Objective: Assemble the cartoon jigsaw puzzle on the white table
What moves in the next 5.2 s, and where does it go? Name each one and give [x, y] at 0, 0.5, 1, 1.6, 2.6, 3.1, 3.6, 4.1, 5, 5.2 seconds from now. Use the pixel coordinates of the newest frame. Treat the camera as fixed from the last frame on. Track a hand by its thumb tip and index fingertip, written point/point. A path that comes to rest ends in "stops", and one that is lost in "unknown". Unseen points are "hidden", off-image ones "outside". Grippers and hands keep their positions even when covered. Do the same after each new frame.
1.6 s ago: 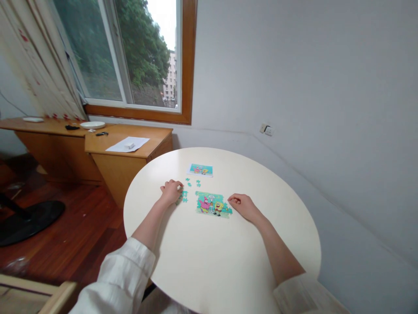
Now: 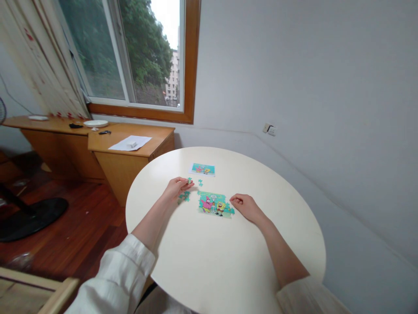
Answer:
green and beige jigsaw piece: [189, 183] [209, 187] [208, 190] [212, 196] [213, 192] [213, 191] [208, 185] [208, 186] [211, 190] [213, 191]
left hand: [190, 180]/[187, 182] [213, 184]/[207, 186] [211, 190]/[206, 189] [214, 193]/[209, 194] [212, 196]/[211, 193] [212, 194]/[210, 193] [209, 186]/[206, 189] [209, 186]/[205, 189] [212, 192]/[209, 191] [212, 192]/[209, 191]
right hand: [231, 202]/[230, 204] [219, 189]/[215, 183] [218, 195]/[215, 187] [212, 200]/[211, 195] [215, 196]/[214, 191] [215, 192]/[214, 189] [216, 193]/[215, 191] [216, 194]/[215, 192] [213, 196]/[214, 190] [213, 196]/[214, 190]

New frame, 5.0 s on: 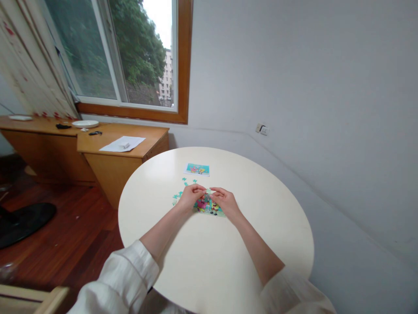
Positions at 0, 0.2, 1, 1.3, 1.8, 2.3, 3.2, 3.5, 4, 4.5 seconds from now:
green and beige jigsaw piece: [208, 191] [209, 191] [209, 191] [208, 191] [208, 192] [207, 191] [209, 195] [212, 195] [229, 211] [229, 213]
right hand: [210, 196]/[210, 191] [209, 196]/[210, 191] [210, 196]/[210, 191] [209, 196]/[210, 191] [209, 197]/[209, 192] [212, 194]/[209, 190] [209, 196]/[210, 195] [213, 194]/[213, 194] [230, 210]/[229, 209] [230, 214]/[231, 214]

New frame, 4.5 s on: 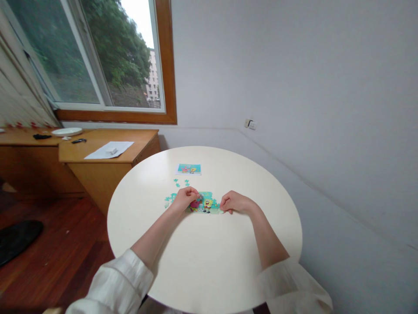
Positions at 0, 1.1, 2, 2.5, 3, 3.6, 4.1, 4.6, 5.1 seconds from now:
green and beige jigsaw piece: [167, 205] [167, 205] [167, 205] [167, 205] [166, 198] [166, 198] [167, 197] [169, 183] [172, 184]
left hand: [201, 197]/[198, 196] [199, 197]/[198, 196] [178, 179]/[177, 181] [167, 192]/[167, 192] [166, 199]/[167, 196] [166, 207]/[167, 203] [167, 205]/[168, 202] [173, 182]/[169, 182] [175, 182]/[172, 183]
right hand: [222, 211]/[222, 211] [221, 210]/[222, 210] [222, 188]/[226, 189] stops

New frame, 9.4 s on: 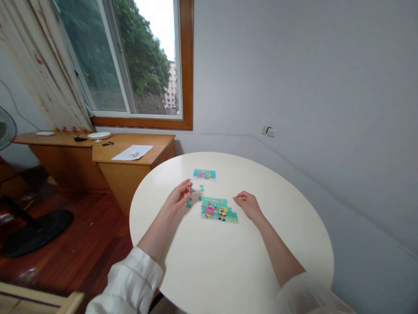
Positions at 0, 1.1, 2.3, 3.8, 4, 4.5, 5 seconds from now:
green and beige jigsaw piece: [191, 184] [191, 184] [192, 183] [198, 192] [199, 194] [199, 195] [199, 201]
left hand: [190, 184]/[188, 180] [191, 184]/[187, 181] [189, 185]/[188, 179] [200, 193]/[199, 191] [201, 196]/[199, 194] [201, 197]/[200, 194] [203, 204]/[198, 204]

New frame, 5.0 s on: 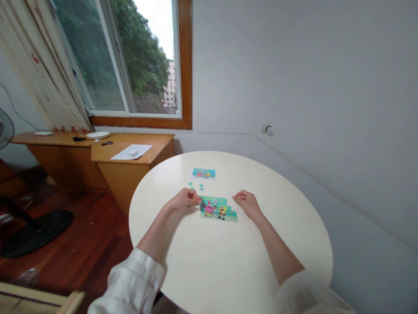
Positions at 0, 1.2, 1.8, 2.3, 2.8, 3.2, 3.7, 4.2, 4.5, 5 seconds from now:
green and beige jigsaw piece: [199, 201] [198, 211] [199, 212] stops
left hand: [203, 204]/[199, 203] [199, 212]/[199, 213] [199, 212]/[199, 213] [197, 211]/[198, 212] [183, 180]/[185, 183] [189, 195]/[187, 191] [188, 198]/[188, 196] [189, 198]/[188, 197] [190, 199]/[188, 197] [188, 201]/[191, 196]

